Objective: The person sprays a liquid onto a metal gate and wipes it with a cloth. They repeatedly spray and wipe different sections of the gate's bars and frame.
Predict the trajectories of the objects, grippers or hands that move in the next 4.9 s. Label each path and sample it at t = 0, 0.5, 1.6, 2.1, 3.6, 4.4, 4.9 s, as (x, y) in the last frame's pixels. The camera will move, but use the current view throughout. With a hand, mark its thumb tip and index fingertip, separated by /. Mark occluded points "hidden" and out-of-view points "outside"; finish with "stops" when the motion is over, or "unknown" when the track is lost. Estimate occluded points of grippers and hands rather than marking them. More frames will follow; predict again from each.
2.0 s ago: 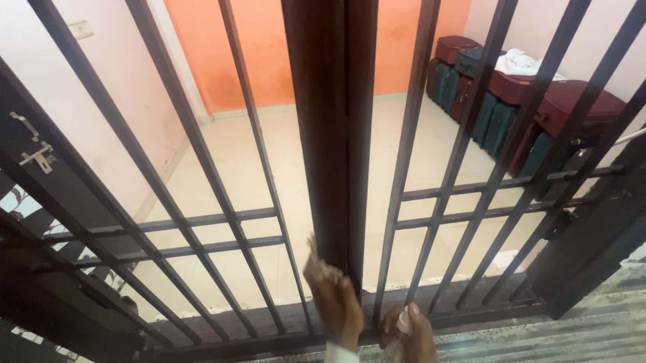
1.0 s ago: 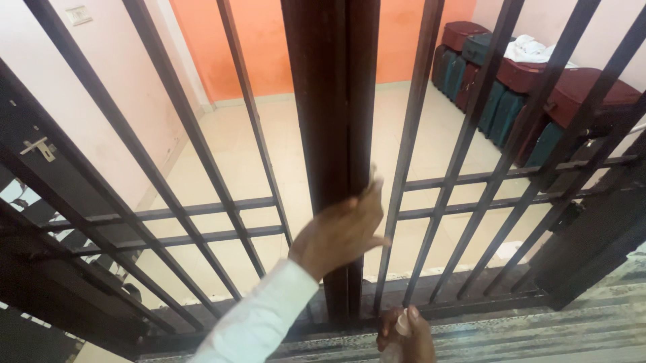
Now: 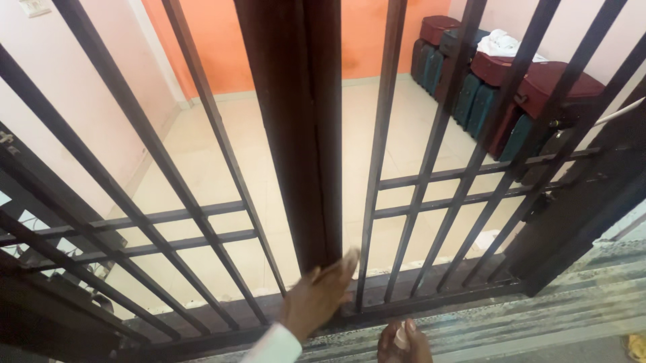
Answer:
beige cleaning cloth: (349, 260) (304, 243) (316, 249) (326, 258) (328, 315) (342, 248) (345, 203)
small clear spray bottle with white nozzle: (400, 347) (385, 352) outside (384, 359) outside (308, 349) (280, 308)
left hand: (356, 298)/(359, 256) (345, 261)/(307, 240) (356, 278)/(326, 246) (355, 279)/(337, 258) (317, 343)/(299, 300) (331, 347)/(312, 327) (295, 310)/(282, 288)
right hand: (412, 321)/(391, 344) (393, 324)/(376, 347) (397, 328)/(379, 340) (395, 327)/(377, 344) (351, 312)/(331, 305) (321, 282)/(351, 235) (303, 249)/(348, 198)

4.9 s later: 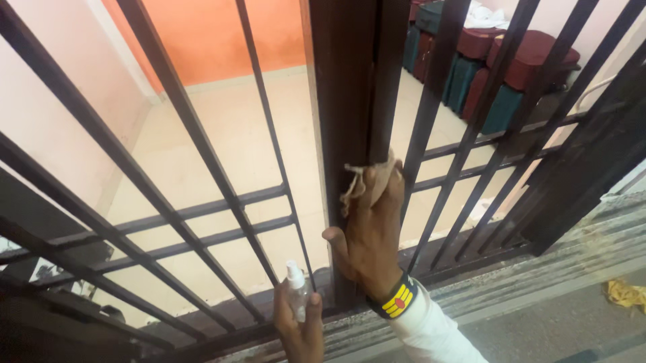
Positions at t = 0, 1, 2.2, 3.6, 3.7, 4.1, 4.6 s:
beige cleaning cloth: (367, 182) (360, 243) (361, 208) (347, 229) (341, 193) (331, 258) (330, 175)
small clear spray bottle with white nozzle: (299, 295) (296, 283) (309, 284) (308, 326) (300, 328) (299, 329) (303, 326)
left hand: (315, 295)/(296, 275) (313, 273)/(293, 253) (321, 272)/(295, 242) (308, 316)/(290, 287) (318, 316)/(280, 288) (316, 313)/(275, 289) (321, 313)/(282, 291)
right hand: (327, 233)/(371, 177) (360, 254)/(370, 219) (356, 218)/(372, 187) (322, 262)/(338, 223) (310, 236)/(336, 187) (329, 284)/(320, 253) (293, 224)/(321, 169)

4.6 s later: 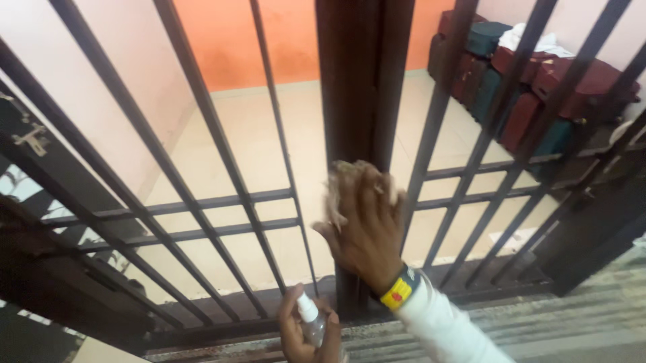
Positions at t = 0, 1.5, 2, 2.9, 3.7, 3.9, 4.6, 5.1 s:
beige cleaning cloth: (355, 182) (381, 233) (364, 280) (368, 256) (347, 268) (353, 304) (377, 309) (450, 313)
small clear spray bottle with white nozzle: (314, 325) (317, 314) (314, 318) (319, 331) (304, 341) (301, 345) (305, 353) (327, 358)
left hand: (332, 315)/(297, 288) (334, 309)/(308, 278) (332, 313)/(304, 282) (334, 327)/(309, 293) (321, 332)/(294, 301) (319, 337)/(290, 306) (323, 344)/(298, 311) (345, 356)/(323, 319)
right hand: (315, 224)/(347, 175) (386, 241)/(384, 204) (362, 277)/(376, 251) (365, 262)/(383, 238) (333, 294)/(335, 265) (346, 330)/(339, 302) (374, 317)/(373, 294) (448, 314)/(451, 303)

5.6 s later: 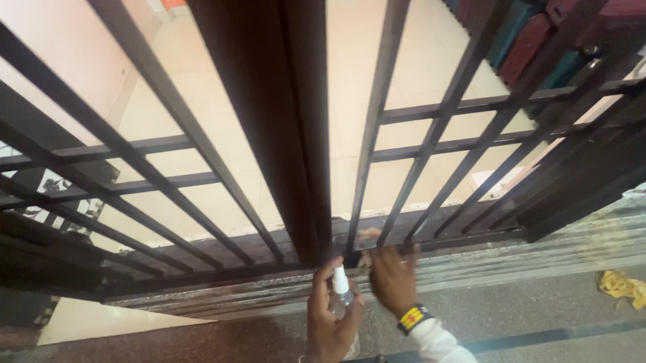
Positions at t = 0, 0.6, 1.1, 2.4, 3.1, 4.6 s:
beige cleaning cloth: (369, 247) (367, 232) (461, 226) (364, 237) (367, 224) (488, 207)
small clear spray bottle with white nozzle: (342, 298) (360, 292) (334, 296) (362, 274) (363, 276) (379, 241)
left hand: (361, 300)/(343, 261) (381, 293)/(359, 261) (361, 301)/(324, 258) (378, 276)/(357, 249) (378, 274)/(359, 250) (395, 241)/(381, 220)
right hand: (378, 270)/(371, 242) (363, 264)/(363, 247) (441, 253)/(446, 240) (366, 272)/(361, 242) (365, 252)/(359, 218) (469, 236)/(487, 205)

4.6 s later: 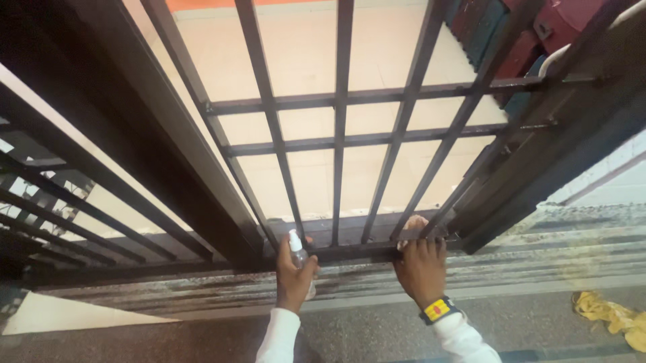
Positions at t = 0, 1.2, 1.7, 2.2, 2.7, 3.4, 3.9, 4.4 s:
beige cleaning cloth: (415, 229) (349, 239) (407, 236) (375, 254) (371, 252) (432, 238) (399, 225) (400, 226)
right hand: (396, 258)/(412, 226) (342, 274)/(343, 250) (389, 263)/(407, 236) (353, 278)/(371, 247) (340, 273)/(375, 248) (422, 248)/(423, 236) (397, 244)/(390, 217) (400, 249)/(390, 218)

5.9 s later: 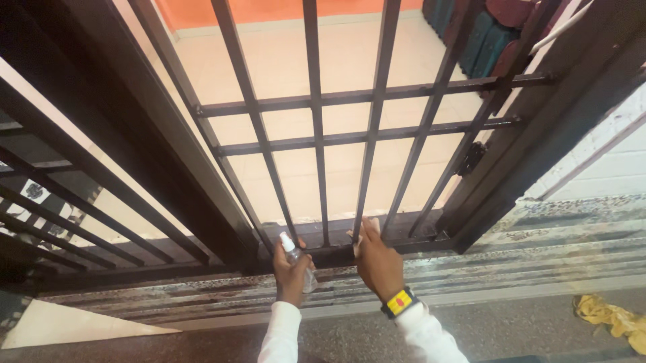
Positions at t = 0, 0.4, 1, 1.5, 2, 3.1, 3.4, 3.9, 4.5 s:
beige cleaning cloth: (365, 230) (365, 227) (349, 245) (346, 228) (344, 233) (346, 230) (343, 246) stops
right hand: (359, 246)/(360, 224) (360, 243)/(360, 223) (349, 258)/(340, 237) (334, 250)/(336, 225) (333, 251)/(334, 223) (338, 253)/(340, 225) (347, 273)/(339, 235) (342, 259)/(339, 236) (349, 266)/(340, 236)

